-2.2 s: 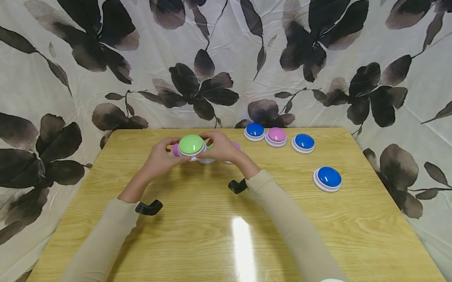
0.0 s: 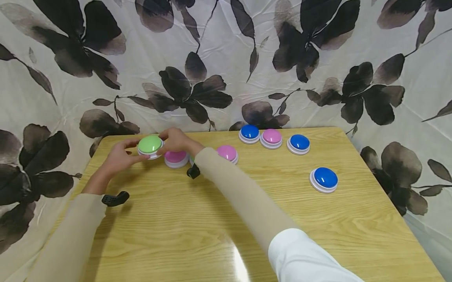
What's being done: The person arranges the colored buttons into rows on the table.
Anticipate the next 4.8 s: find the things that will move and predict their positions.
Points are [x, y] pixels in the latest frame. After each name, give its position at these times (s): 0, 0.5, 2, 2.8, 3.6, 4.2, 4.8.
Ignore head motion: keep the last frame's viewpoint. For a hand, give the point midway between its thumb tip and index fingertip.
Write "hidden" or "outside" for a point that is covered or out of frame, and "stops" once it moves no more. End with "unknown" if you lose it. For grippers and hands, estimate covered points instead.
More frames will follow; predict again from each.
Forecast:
green button with white base: [150, 146] [147, 149] [152, 156] stops
left hand: [141, 147] [139, 152] [144, 157] [142, 158] [144, 155] [178, 169] [206, 174]
right hand: [153, 145] [149, 150] [153, 155] [172, 138] [227, 131] [245, 131] [245, 133]

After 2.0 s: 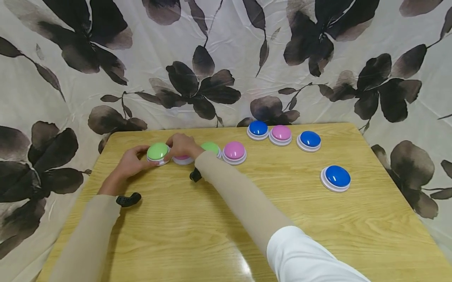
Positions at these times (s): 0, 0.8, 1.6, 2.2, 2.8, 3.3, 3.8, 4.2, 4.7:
left hand: [151, 154] [149, 155] [152, 152] [186, 166] [214, 172] [224, 172] [230, 170] [234, 157] [236, 145]
right hand: [160, 152] [179, 134] [235, 128] [254, 127] [254, 130] [254, 130] [253, 129] [251, 131] [252, 138]

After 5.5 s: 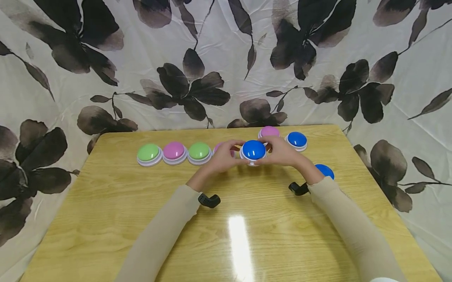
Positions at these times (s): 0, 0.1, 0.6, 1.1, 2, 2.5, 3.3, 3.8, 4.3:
blue button with white base: [254, 151] [254, 155] [246, 171] [235, 177] [227, 171] stops
left hand: [242, 152] [242, 155] [235, 171] [224, 177] [217, 173] stops
right hand: [249, 153] [248, 155] [243, 172] [231, 177] [224, 173] stops

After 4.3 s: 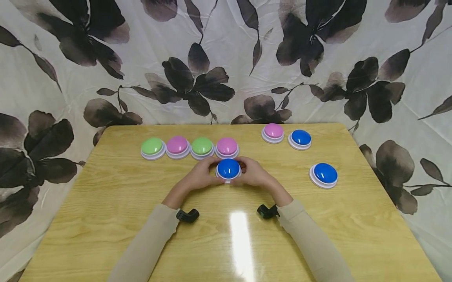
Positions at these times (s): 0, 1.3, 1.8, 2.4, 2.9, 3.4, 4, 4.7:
left hand: [218, 170] [211, 160] [226, 155] [238, 150] [244, 149] [245, 149] [248, 147] [252, 142]
right hand: [225, 169] [270, 128] [268, 127] [266, 129] [264, 132] [264, 134] [261, 135] [262, 140]

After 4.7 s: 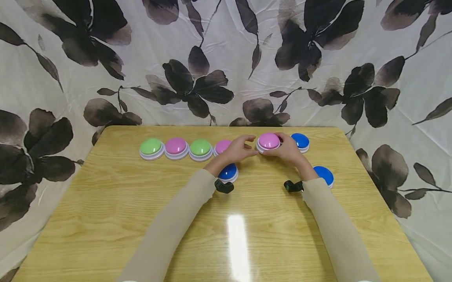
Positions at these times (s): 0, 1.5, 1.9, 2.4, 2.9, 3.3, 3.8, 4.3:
pink button with white base: [268, 143] [240, 161] [224, 166] [205, 169] [198, 166] stops
left hand: [250, 144] [227, 161] [211, 167] [195, 169] [188, 167] [187, 168] [189, 170] [189, 171]
right hand: [260, 143] [236, 160] [220, 166] [202, 169] [196, 166] stops

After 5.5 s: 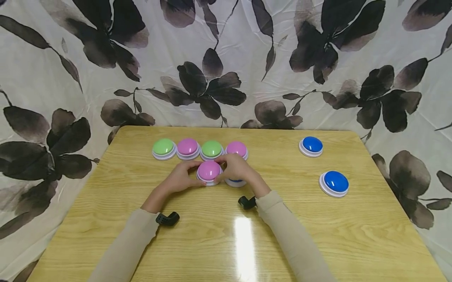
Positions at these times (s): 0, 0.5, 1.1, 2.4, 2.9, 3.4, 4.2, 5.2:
blue button with white base: [334, 183] [334, 183] [334, 183] [334, 183] [334, 183] [334, 183] [335, 182] [320, 174]
left hand: [200, 172] [201, 173] [199, 172] [225, 168] [241, 170] [256, 173] [271, 181] [286, 179]
right hand: [207, 170] [209, 168] [223, 151] [297, 157] [318, 165] [326, 173] [326, 181] [311, 173]

